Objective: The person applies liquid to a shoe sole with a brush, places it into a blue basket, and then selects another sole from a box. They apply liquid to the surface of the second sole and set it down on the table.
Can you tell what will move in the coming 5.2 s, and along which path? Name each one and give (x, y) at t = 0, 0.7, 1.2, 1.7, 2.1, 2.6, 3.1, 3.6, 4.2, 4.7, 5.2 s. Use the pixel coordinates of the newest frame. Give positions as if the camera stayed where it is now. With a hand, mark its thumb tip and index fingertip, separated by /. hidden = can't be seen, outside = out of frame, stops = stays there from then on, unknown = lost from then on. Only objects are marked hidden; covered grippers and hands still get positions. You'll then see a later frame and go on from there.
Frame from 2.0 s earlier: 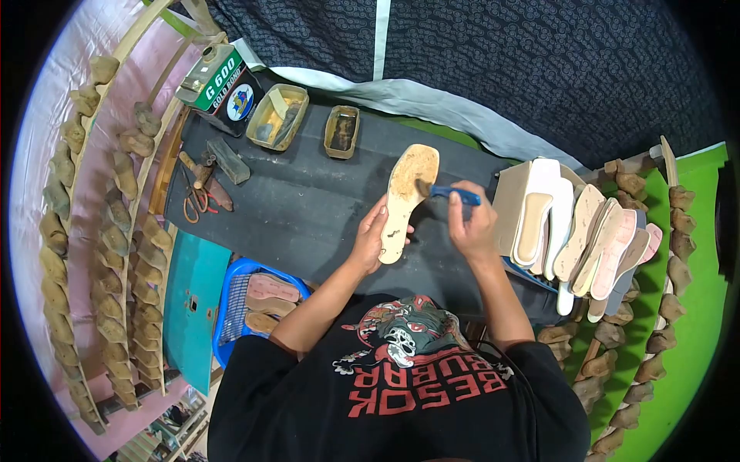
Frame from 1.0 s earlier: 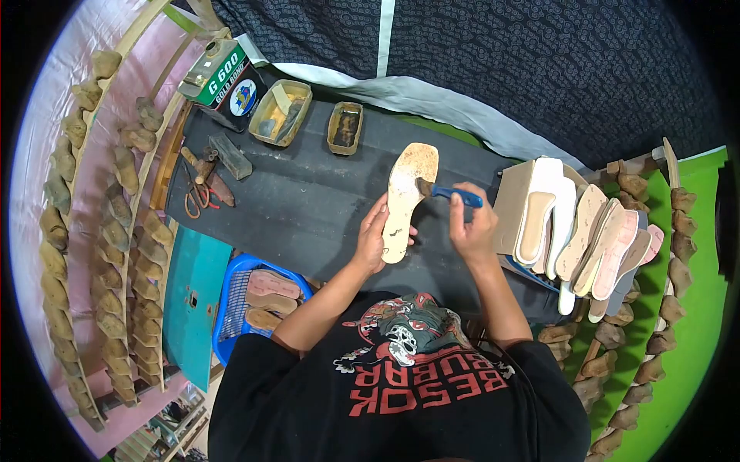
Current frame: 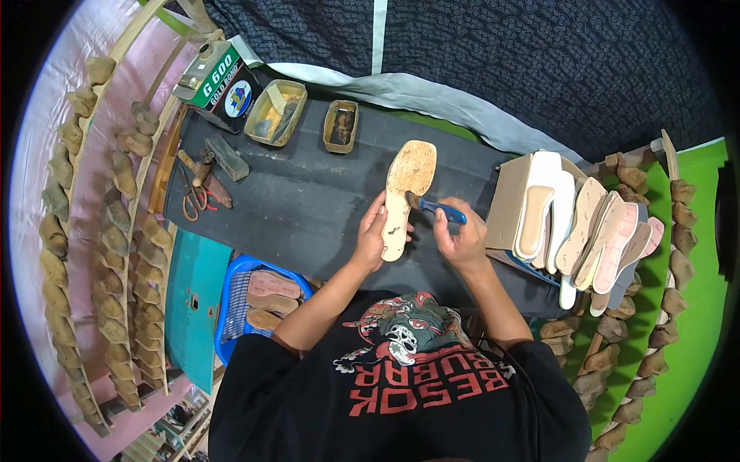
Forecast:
tan insole with black markings: (401, 196) (413, 202) (409, 205) (379, 202) (345, 206) (325, 202) (357, 186) (396, 195) (396, 193) (395, 191) (384, 184)
blue-handled brush: (437, 209) (441, 203) (425, 208) (400, 188) (361, 134) (343, 120) (377, 167) (421, 183) (413, 204) (420, 183) (419, 190)
left hand: (384, 205)/(392, 190) (394, 214)/(406, 194) (392, 216)/(402, 195) (362, 218)/(372, 195) (329, 218)/(341, 202) (308, 211)/(323, 198) (340, 197)/(354, 182) (372, 209)/(388, 189) (374, 212)/(388, 188) (372, 209)/(388, 184) (362, 205)/(377, 180)
right hand: (441, 210)/(447, 201) (440, 204)/(446, 197) (429, 213)/(433, 201) (400, 192)/(402, 182) (363, 135)/(365, 129) (342, 120)/(345, 116) (377, 163)/(376, 161) (418, 182)/(421, 178) (412, 202)/(415, 197) (420, 183)/(422, 176) (417, 193)/(420, 186)

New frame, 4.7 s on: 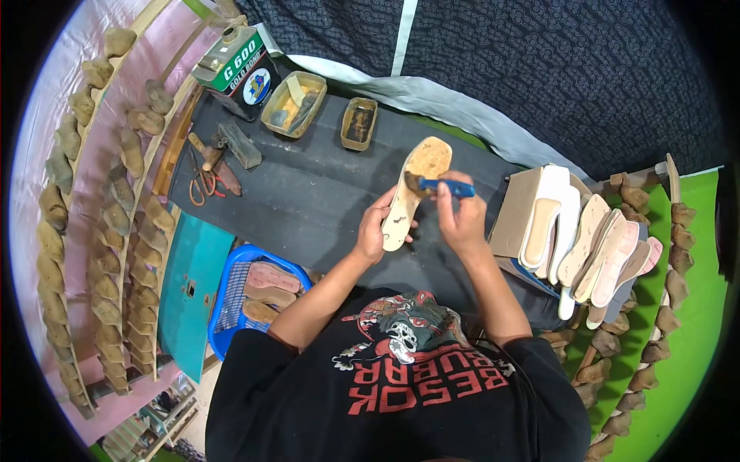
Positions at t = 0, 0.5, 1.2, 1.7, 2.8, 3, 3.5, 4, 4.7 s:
tan insole with black markings: (412, 192) (401, 184) (401, 186) (408, 188) (414, 189) (415, 190) (418, 186) (422, 177) (426, 177)
blue-handled brush: (441, 186) (439, 192) (437, 191) (442, 193) (428, 213) (438, 201) (429, 210) (430, 225) (459, 200)
left hand: (388, 208)/(404, 184) (378, 202)/(394, 180) (378, 208)/(391, 182) (385, 206)/(399, 184) (388, 207)/(404, 183) (386, 205)/(406, 185) (376, 193)/(406, 186) (378, 179)/(416, 176) (382, 179)/(421, 177)
right hand: (440, 186)/(443, 180) (437, 195)/(440, 188) (433, 192)/(436, 187) (442, 195)/(443, 189) (427, 211)/(429, 204) (436, 200)/(439, 195) (427, 211)/(429, 203) (428, 222)/(430, 216) (458, 199)/(462, 194)

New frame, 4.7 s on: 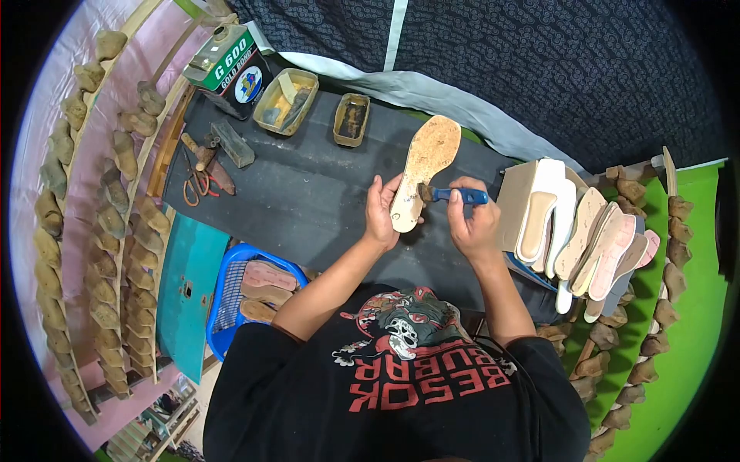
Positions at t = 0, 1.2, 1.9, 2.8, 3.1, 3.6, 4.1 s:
blue-handled brush: (453, 195) (430, 214) (437, 213) (448, 203) (449, 200) (443, 216) (434, 226)
right hand: (452, 194)/(456, 188) (427, 211)/(430, 206) (435, 208)/(438, 201) (444, 205)/(447, 197) (445, 203)/(450, 194) (439, 214)/(444, 208) (430, 221)/(435, 216)

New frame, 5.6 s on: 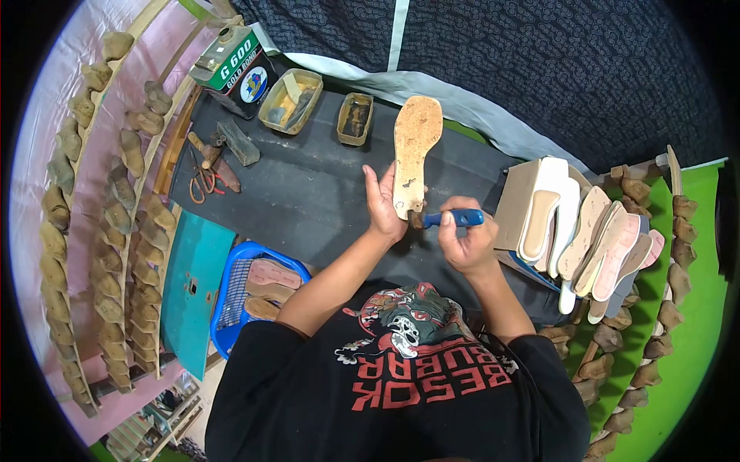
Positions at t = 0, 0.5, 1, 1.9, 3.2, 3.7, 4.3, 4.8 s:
tan insole with black markings: (412, 157) (410, 158) (409, 157) (369, 200) (319, 192) (334, 214) (355, 258) (271, 282)
blue-handled brush: (449, 218) (464, 204) (453, 210) (439, 159) (364, 131) stops
left hand: (360, 167)/(414, 158) (359, 169)/(408, 155) (362, 170)/(410, 157) (326, 208)/(367, 207) (293, 195)/(326, 199) (307, 221)/(338, 218) (346, 277)/(350, 255) (279, 299)/(281, 283)
right hand: (443, 211)/(447, 209) (459, 199)/(465, 196) (451, 203)/(456, 198) (443, 163)/(441, 151) (372, 143)/(374, 124) (398, 170)/(409, 147) (368, 255)/(361, 250) (283, 277)/(281, 276)

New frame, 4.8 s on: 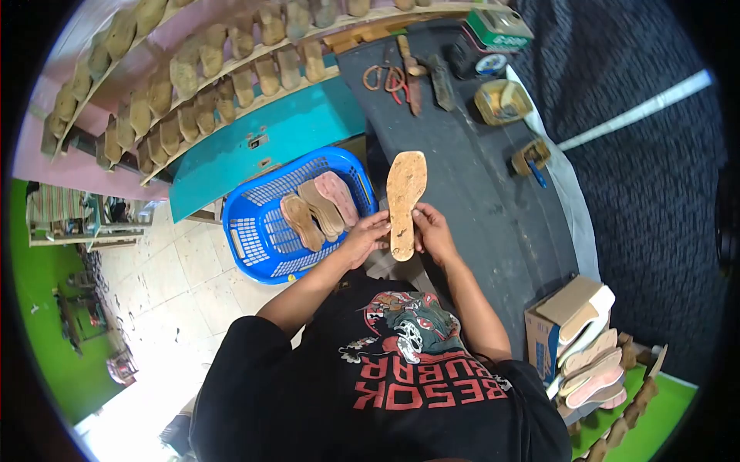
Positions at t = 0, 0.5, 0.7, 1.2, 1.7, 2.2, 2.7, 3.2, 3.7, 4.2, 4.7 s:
tan insole with black markings: (402, 204) (317, 215) (301, 227) (275, 227) (275, 225) (278, 228) (278, 228) (278, 228) hidden hidden hidden
left hand: (391, 224)/(397, 212) (319, 236)/(321, 228) (305, 244)/(307, 238) (276, 239)/(281, 241) (276, 237)/(277, 241) (295, 232)/(301, 236) (320, 219)/(325, 220) (394, 249)/(401, 246) (434, 270)/(440, 267) (506, 289)/(503, 281) (599, 320)/(595, 318)
right hand: (414, 210)/(407, 208) (331, 222)/(328, 226) (317, 236)/(312, 239) (283, 237)/(283, 242) (285, 240)/(288, 244) (299, 232)/(298, 233) (357, 216)/(354, 211) (395, 256)/(392, 247) (422, 277)/(425, 265) (503, 291)/(501, 279) (580, 342)/(587, 334)

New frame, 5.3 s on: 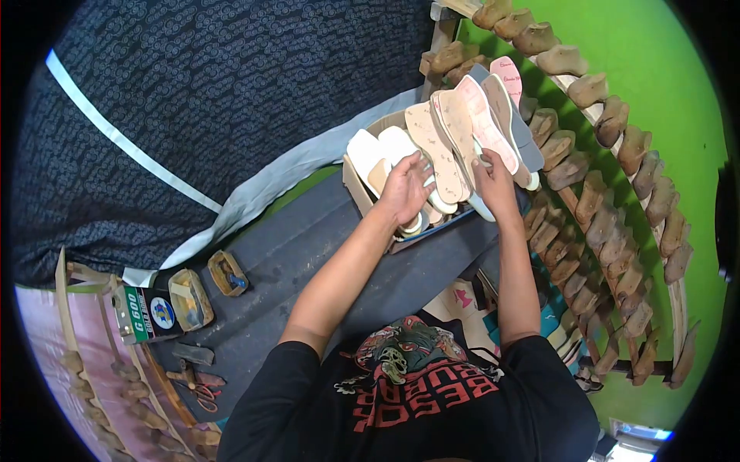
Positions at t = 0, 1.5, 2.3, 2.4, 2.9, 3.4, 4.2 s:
stack of beige insoles: (449, 147) (446, 111) (397, 106) (363, 133) (330, 240) (348, 228) (346, 224)
left hand: (416, 151)/(430, 149) (427, 112)/(443, 106) (332, 118)/(357, 108) (295, 145)/(322, 130) (293, 241)/(314, 237) (341, 239)/(333, 236) (345, 235)/(328, 218)
right hand: (476, 163)/(485, 150) (449, 129)/(453, 107) (385, 118)/(396, 93) (352, 146)/(363, 119) (323, 254)/(326, 234) (348, 242)/(362, 208) (347, 241)/(359, 203)

